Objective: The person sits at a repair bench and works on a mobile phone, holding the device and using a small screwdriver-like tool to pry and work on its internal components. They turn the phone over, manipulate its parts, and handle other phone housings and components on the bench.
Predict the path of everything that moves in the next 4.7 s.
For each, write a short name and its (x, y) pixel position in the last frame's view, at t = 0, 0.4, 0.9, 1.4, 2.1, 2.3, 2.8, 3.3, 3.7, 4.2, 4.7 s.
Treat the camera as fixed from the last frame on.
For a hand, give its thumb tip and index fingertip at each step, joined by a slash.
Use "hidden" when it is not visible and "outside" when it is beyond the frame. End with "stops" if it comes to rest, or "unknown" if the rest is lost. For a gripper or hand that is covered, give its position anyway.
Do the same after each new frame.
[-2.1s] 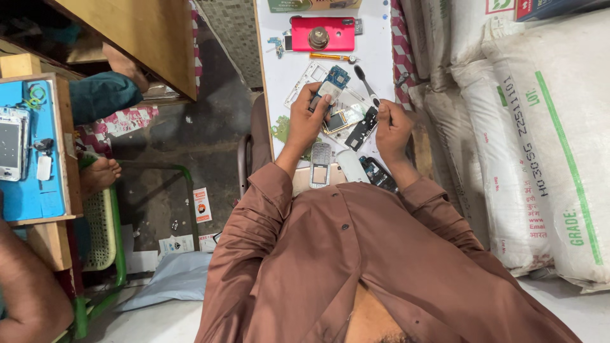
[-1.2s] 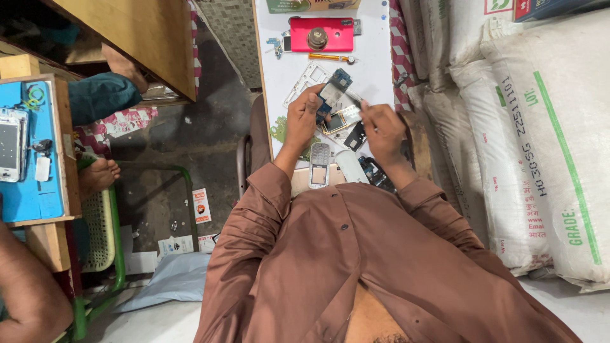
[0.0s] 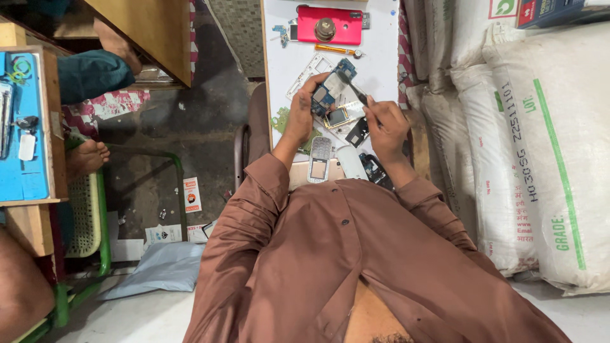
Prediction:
blue phone circuit board: (334, 85) (187, 147) outside outside outside outside outside outside outside outside outside
black toothbrush: (360, 95) (225, 176) outside outside outside outside outside outside outside outside outside
left hand: (304, 76)/(342, 59) (121, 147)/(206, 110) outside outside outside outside outside outside outside outside outside
right hand: (356, 97)/(359, 90) (223, 169)/(225, 172) outside outside outside outside outside outside outside outside outside

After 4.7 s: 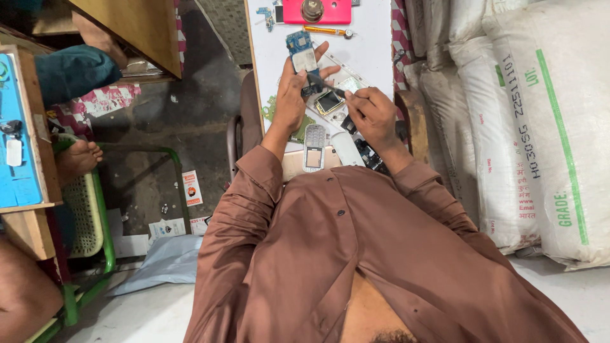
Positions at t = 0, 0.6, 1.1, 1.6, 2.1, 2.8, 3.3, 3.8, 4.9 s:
blue phone circuit board: (305, 61) (294, 53) (298, 48) (300, 80) (312, 150) (293, 133) (293, 131) (297, 133) (320, 133)
black toothbrush: (340, 92) (337, 91) (338, 82) (340, 117) (356, 183) (344, 148) (324, 149) (330, 145) (348, 142)
left hand: (303, 64)/(311, 40) (292, 51)/(298, 30) (296, 47)/(307, 27) (298, 83)/(314, 63) (308, 158)/(323, 130) (287, 130)/(308, 112) (285, 133)/(300, 104) (296, 136)/(303, 106) (307, 132)/(317, 106)
right hand: (345, 98)/(347, 95) (344, 97)/(346, 94) (358, 84)/(345, 78) (361, 118)/(353, 115) (376, 185)/(370, 184) (349, 152)/(342, 142) (338, 151)/(328, 138) (338, 149)/(326, 135) (356, 148)/(350, 135)

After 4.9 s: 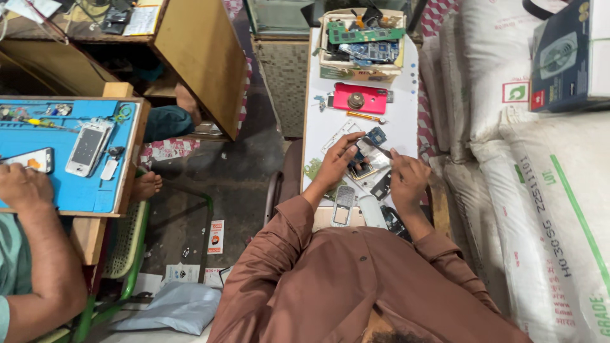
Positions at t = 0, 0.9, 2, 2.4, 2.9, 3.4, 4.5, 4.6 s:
blue phone circuit board: (366, 148) (376, 150) (375, 155) (376, 155) (378, 154) (375, 155) (360, 147) (359, 146)
black toothbrush: (385, 152) (393, 158) (392, 163) (402, 160) (394, 161) (394, 162) (377, 152) (378, 150)
left hand: (358, 144)/(366, 131) (372, 150)/(377, 137) (370, 153)/(376, 142) (372, 152)/(377, 141) (371, 153)/(377, 142) (370, 154)/(377, 141) (353, 142)/(362, 132) (353, 141)/(362, 131)
right hand: (389, 159)/(387, 147) (399, 165)/(398, 152) (397, 168)/(398, 156) (401, 165)/(402, 152) (400, 167)/(399, 154) (398, 166)/(396, 155) (379, 156)/(377, 144) (379, 154)/(377, 143)

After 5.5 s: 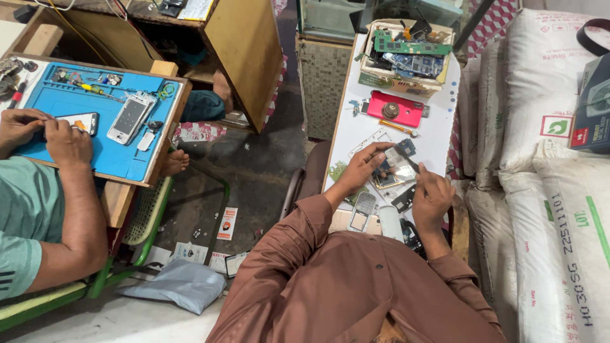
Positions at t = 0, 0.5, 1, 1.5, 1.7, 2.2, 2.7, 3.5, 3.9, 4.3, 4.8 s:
blue phone circuit board: (395, 157) (388, 159) (386, 160) (387, 161) (388, 161) (385, 159) (385, 161) (380, 160) (385, 162) (388, 157) (389, 154)
black toothbrush: (417, 168) (412, 169) (398, 170) (399, 172) (412, 170) (399, 168) (401, 169) (406, 170) (403, 171) (418, 164) (412, 162)
left hand: (388, 152)/(397, 142) (383, 154)/(392, 144) (380, 156)/(390, 145) (382, 158)/(391, 147) (383, 158)/(392, 148) (380, 155)/(388, 146) (379, 157)/(387, 148) (374, 156)/(384, 148) (379, 155)/(389, 149) (384, 150)/(395, 144) (387, 151)/(393, 142)
right hand: (416, 172)/(417, 157) (409, 172)/(411, 157) (401, 174)/(401, 163) (402, 175)/(401, 162) (410, 173)/(410, 161) (405, 170)/(404, 159) (404, 173)/(402, 161) (403, 170)/(405, 160) (408, 172)/(411, 163) (416, 163)/(419, 152) (415, 166)/(419, 156)

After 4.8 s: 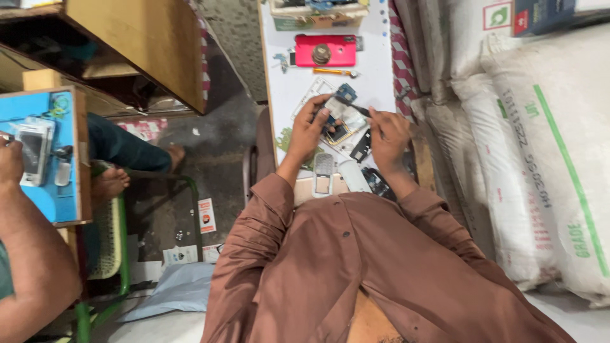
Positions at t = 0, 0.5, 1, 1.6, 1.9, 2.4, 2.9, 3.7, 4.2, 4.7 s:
blue phone circuit board: (335, 107) (333, 94) (320, 107) (325, 131) (328, 136) (319, 136) (317, 133) (326, 137) (331, 151) (330, 152)
black toothbrush: (363, 111) (365, 97) (364, 113) (368, 142) (359, 154) (351, 148) (347, 148) (352, 156) (357, 173) (357, 173)
left hand: (331, 104)/(335, 90) (331, 96)/(333, 80) (320, 117)/(320, 95) (320, 139)/(324, 118) (324, 144)/(328, 122) (313, 140)/(320, 119) (310, 139)/(317, 118) (321, 144)/(325, 120) (328, 158)/(331, 136) (328, 159)/(329, 137)
right hand: (368, 113)/(369, 100) (368, 101)/(367, 85) (368, 122)/(366, 105) (371, 150)/(370, 133) (366, 161)/(361, 147) (353, 156)/(349, 145) (350, 153)/(349, 140) (358, 162)/(356, 147) (360, 179)/(360, 165) (359, 179)/(358, 164)

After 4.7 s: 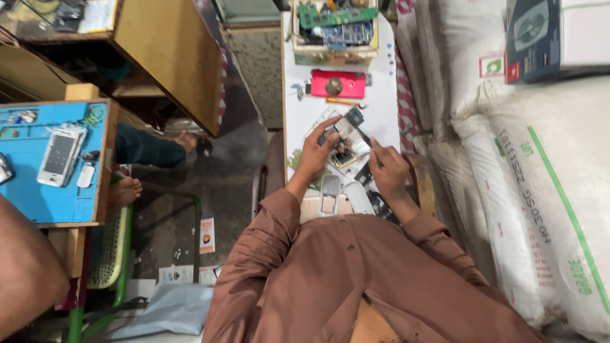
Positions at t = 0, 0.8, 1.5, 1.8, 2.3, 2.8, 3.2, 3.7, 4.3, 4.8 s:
blue phone circuit board: (343, 127) (344, 120) (338, 146) (331, 149) (329, 151) (332, 157) (327, 158) (326, 160) (326, 158) (330, 161)
black toothbrush: (368, 141) (370, 130) (356, 164) (351, 164) (349, 162) (355, 168) (350, 171) (344, 179) stops
left hand: (342, 131)/(343, 114) (342, 121)/(340, 110) (339, 145)/(340, 135) (326, 147)/(331, 139) (321, 145)/(330, 138) (320, 149)/(333, 144) (316, 152)/(327, 146) (317, 155)/(326, 148) (320, 157)/(326, 147) (324, 161)/(330, 152)
right hand: (369, 148)/(369, 131) (373, 134)/(373, 122) (367, 168)/(360, 159) (358, 170)/(354, 160) (352, 170)/(349, 159) (357, 174)/(356, 159) (350, 178)/(348, 164) (348, 184)/(345, 170) (346, 184)/(341, 172) (349, 189)/(346, 176)

